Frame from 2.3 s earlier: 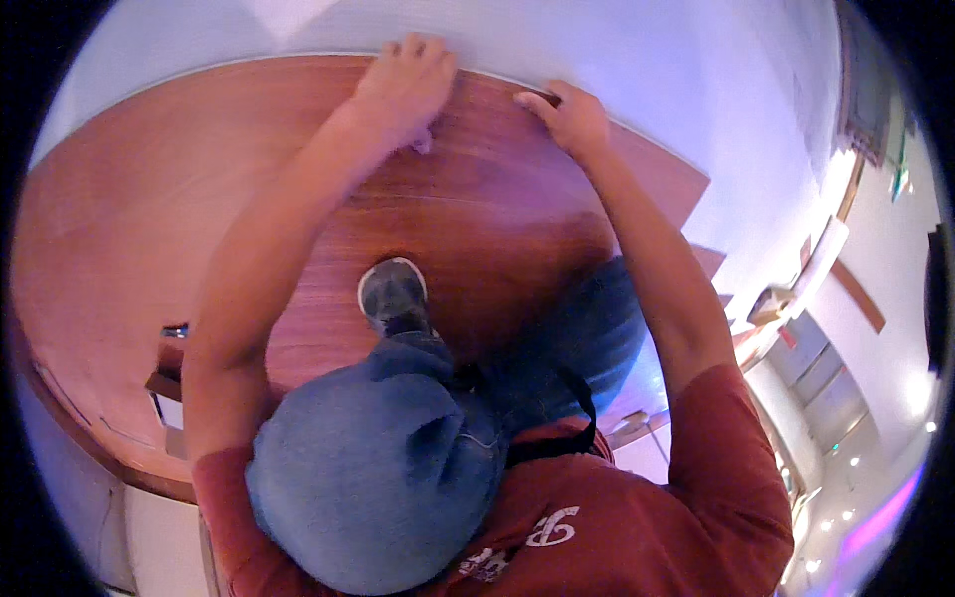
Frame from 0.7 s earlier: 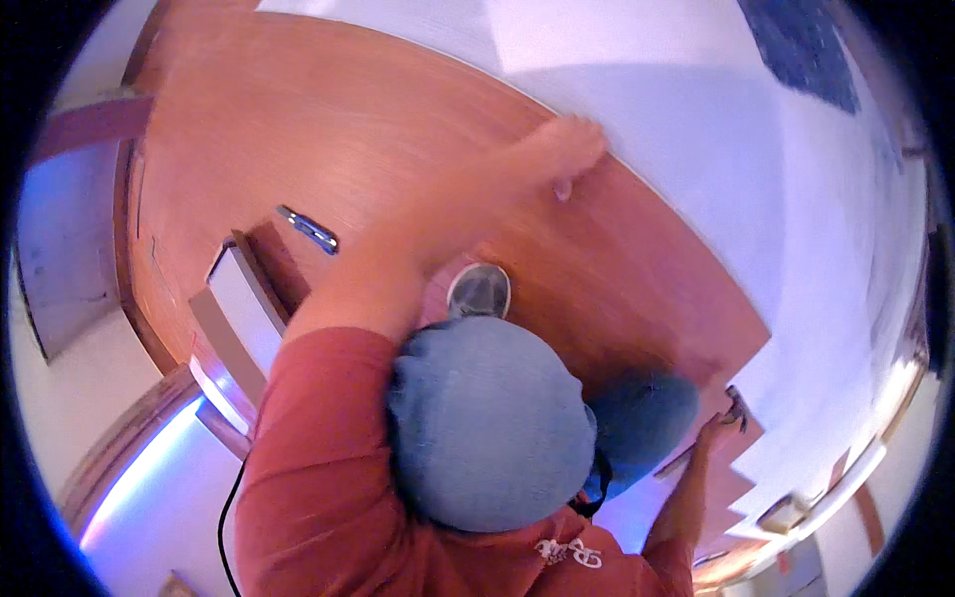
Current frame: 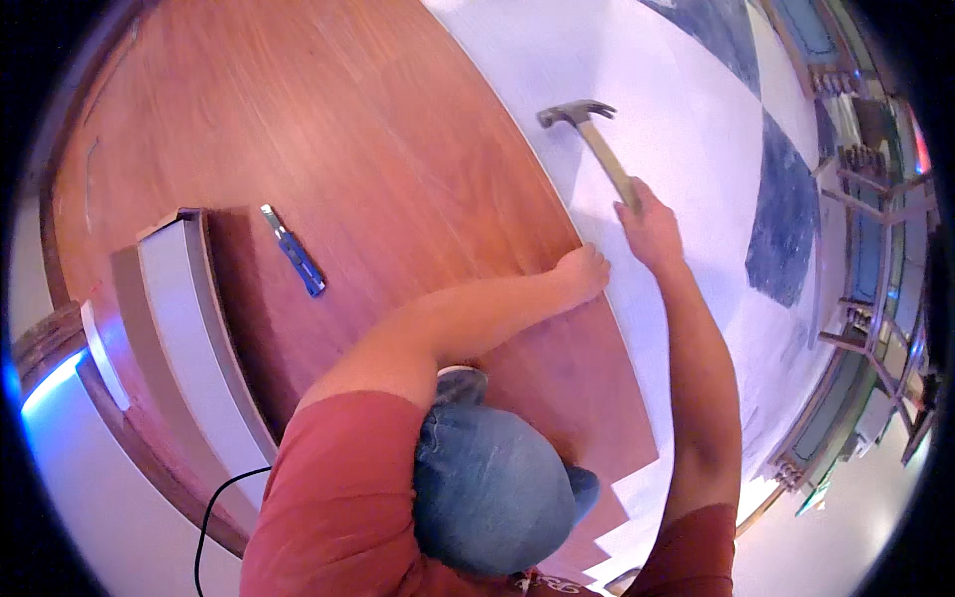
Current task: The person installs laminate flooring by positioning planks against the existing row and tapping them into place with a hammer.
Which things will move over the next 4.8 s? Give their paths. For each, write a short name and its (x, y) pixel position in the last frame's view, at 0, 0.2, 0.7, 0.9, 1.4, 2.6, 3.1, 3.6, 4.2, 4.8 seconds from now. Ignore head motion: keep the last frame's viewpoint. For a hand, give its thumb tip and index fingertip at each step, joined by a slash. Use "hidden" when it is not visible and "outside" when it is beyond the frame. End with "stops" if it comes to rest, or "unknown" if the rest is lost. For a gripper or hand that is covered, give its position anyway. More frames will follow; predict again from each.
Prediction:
claw hammer with wooden handle: (595, 143) (556, 117) (542, 105) (536, 103) (552, 87) (636, 308) (524, 443) (537, 440) stops
wood-grain laminate plank: (530, 261) (529, 252) (523, 241) (520, 238) (522, 232) (537, 272) (562, 309) (581, 328) (582, 332) (577, 345)
left hand: (590, 284)/(591, 279) (592, 288)/(591, 284) (590, 295)/(598, 286) (594, 293)/(597, 286) (595, 293)/(597, 285) (586, 293)/(587, 279) (585, 294)/(605, 276) (594, 288)/(608, 270) (591, 288)/(596, 272) (572, 276)/(597, 263)
right hand: (623, 207)/(635, 183) (590, 182)/(601, 158) (589, 172)/(599, 148) (586, 168)/(595, 143) (581, 154)/(594, 130) (622, 355)/(640, 339) (559, 468)/(561, 448) (640, 394)/(649, 385) (635, 390)/(630, 390) (634, 399)/(636, 391)

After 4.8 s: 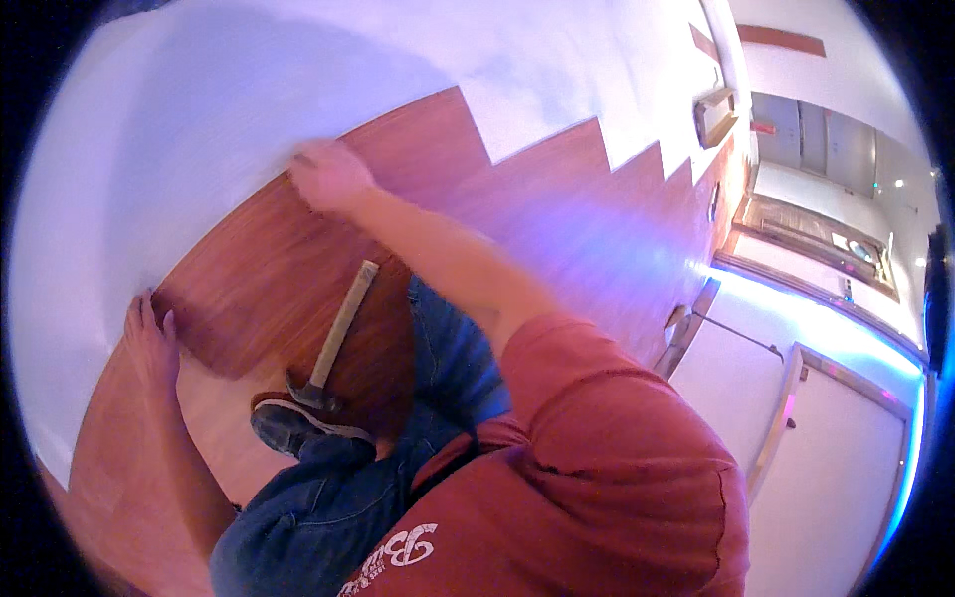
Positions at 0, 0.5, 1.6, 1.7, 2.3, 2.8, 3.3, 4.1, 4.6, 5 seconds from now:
claw hammer with wooden handle: (334, 340) (334, 340) (324, 346) (317, 327) (285, 225) (344, 227) (361, 250) (427, 267) (461, 269) (461, 269)
wood-grain laminate plank: (239, 269) (265, 235) (191, 269) stops
wood-grain laminate plank: hidden hidden outside outside (350, 561) (350, 564) outside hidden hidden hidden
left hand: (163, 314)/(145, 290) (157, 306)/(144, 293) (290, 534)/(279, 545) (314, 536)/(301, 550) (351, 533)/(363, 545) (350, 534)/(366, 544) (291, 480)/(282, 491) outside unknown
right hand: (310, 170)/(305, 161) (432, 97)/(429, 91) (339, 328)/(316, 320) (329, 306)/(314, 296) (334, 208)/(321, 189) (371, 227)/(360, 204) (380, 252)/(383, 238) (430, 256)/(436, 238) unknown

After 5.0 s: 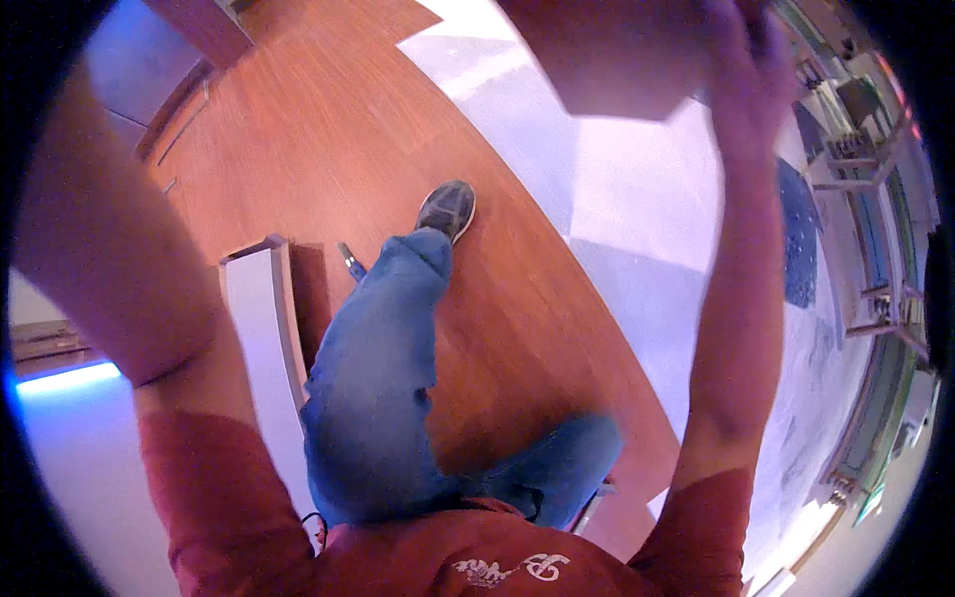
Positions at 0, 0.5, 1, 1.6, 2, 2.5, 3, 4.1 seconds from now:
wood-grain laminate plank: (612, 45) (520, 89) (509, 120) (503, 120) (506, 119) (506, 116) (504, 115) (488, 106)
right hand: (696, 10)/(712, 3) (672, 216)/(692, 238) (645, 229)/(662, 249) (641, 222)/(658, 242) (646, 229)/(662, 247) (648, 219)/(668, 240) (645, 218)/(666, 239) (631, 198)/(646, 223)

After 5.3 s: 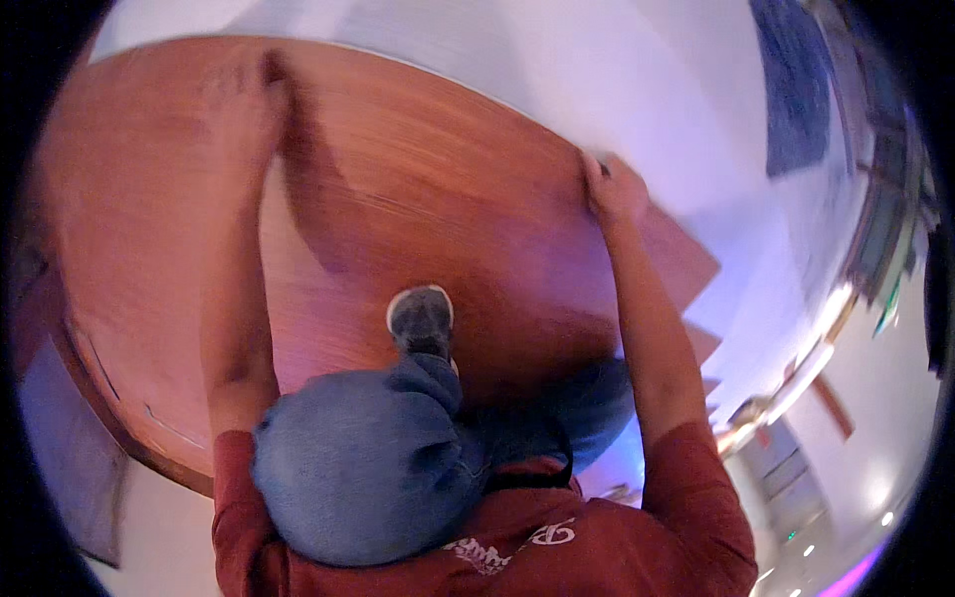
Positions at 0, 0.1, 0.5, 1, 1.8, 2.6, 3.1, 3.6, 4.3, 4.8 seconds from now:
claw hammer with wooden handle: hidden hidden (654, 400) (654, 400) (654, 400) (647, 393) (743, 289) outside outside outside
wood-grain laminate plank: (440, 149) (479, 156) (516, 183) (560, 209) (525, 183) (464, 152) (421, 100) (406, 109) (411, 120) (408, 118)
left hand: (286, 86)/(269, 57) (432, 99)/(437, 50) (486, 161)/(522, 108) (465, 154)/(509, 96) (482, 165)/(500, 111) (501, 169)/(525, 117) (476, 106)/(479, 90) (495, 103)/(493, 94) (505, 110)/(505, 98) (508, 107)/(508, 95)
right hand: (587, 151)/(605, 167) (578, 147)/(595, 164) (570, 144)/(584, 146) (655, 192)/(646, 198) (664, 251)/(671, 247) (646, 381)/(657, 376) (723, 278)/(739, 257) (472, 2)/outside outside outside

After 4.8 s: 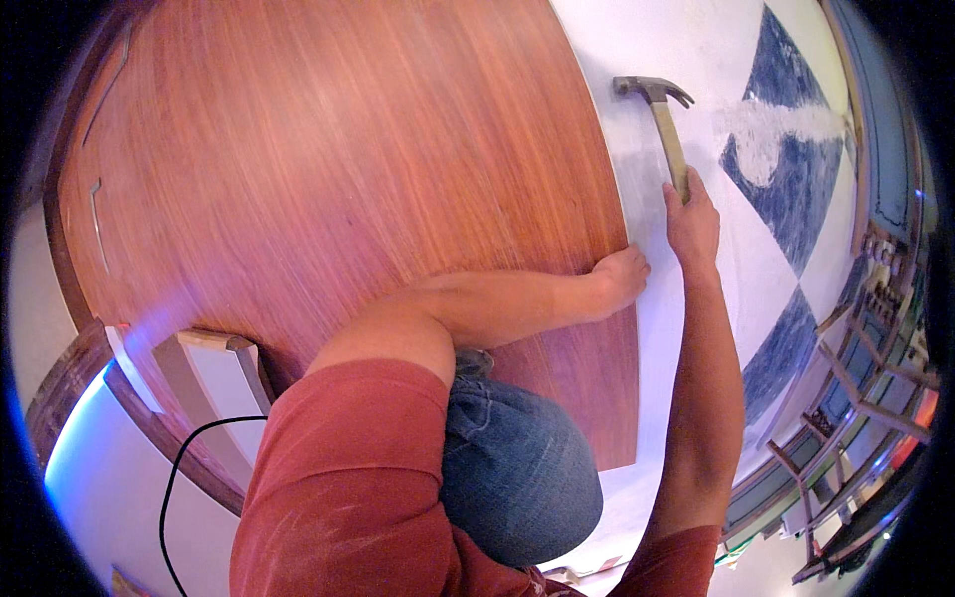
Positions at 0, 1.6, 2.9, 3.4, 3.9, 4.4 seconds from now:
claw hammer with wooden handle: (666, 127) (670, 165) (548, 369) stops
wood-grain laminate plank: (560, 231) (551, 228) (541, 200) (506, 193) (515, 238) (529, 251)
left hand: (624, 289)/(627, 279) (621, 289)/(621, 280) (591, 82)/(579, 68) (578, 80)/(573, 77) (594, 232)/(612, 226) (609, 257)/(616, 248)
right hand: (664, 186)/(684, 168) (663, 228)/(684, 213) (624, 302)/(630, 298) (610, 315)/(607, 312) (623, 357)/(627, 350) (626, 401)/(629, 398)

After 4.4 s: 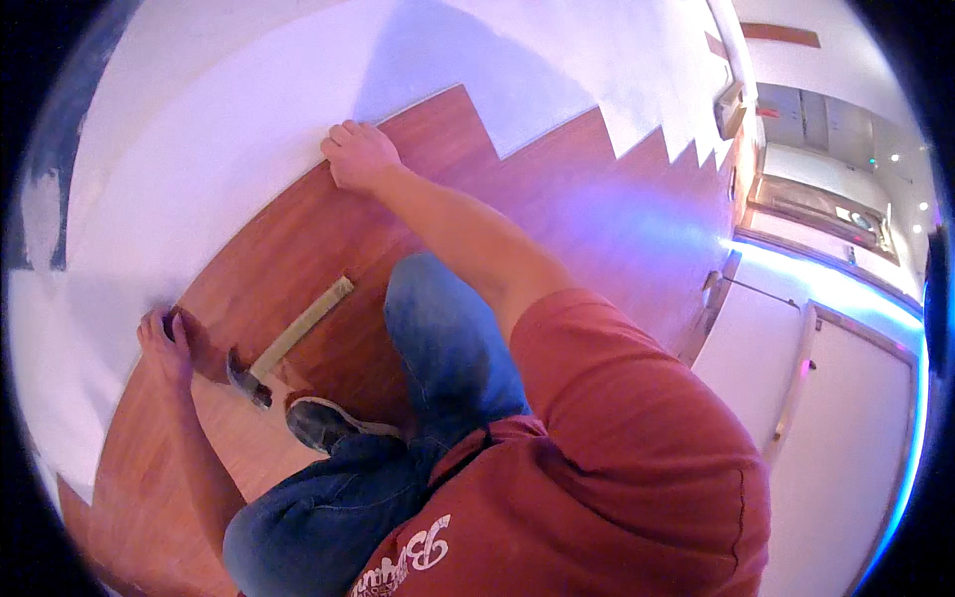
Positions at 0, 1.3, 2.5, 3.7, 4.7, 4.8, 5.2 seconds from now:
claw hammer with wooden handle: (289, 337) (289, 337) (289, 337) (277, 326) (266, 314) (270, 298) (277, 291)
wood-grain laminate plank: (261, 269) (208, 332) (211, 268) stops
left hand: (173, 318)/(165, 311) (181, 520)/(182, 531) (186, 519)/(184, 532) (281, 459)/(257, 452) (421, 512)/(433, 516) (417, 506)/(425, 512) (429, 496)/(427, 504)
right hand: (333, 162)/(330, 154) (111, 453)/(104, 445) (167, 417)/(146, 418) (303, 316)/(286, 302) (291, 321)/(280, 306) (294, 306)/(285, 289) (293, 296)/(278, 275)

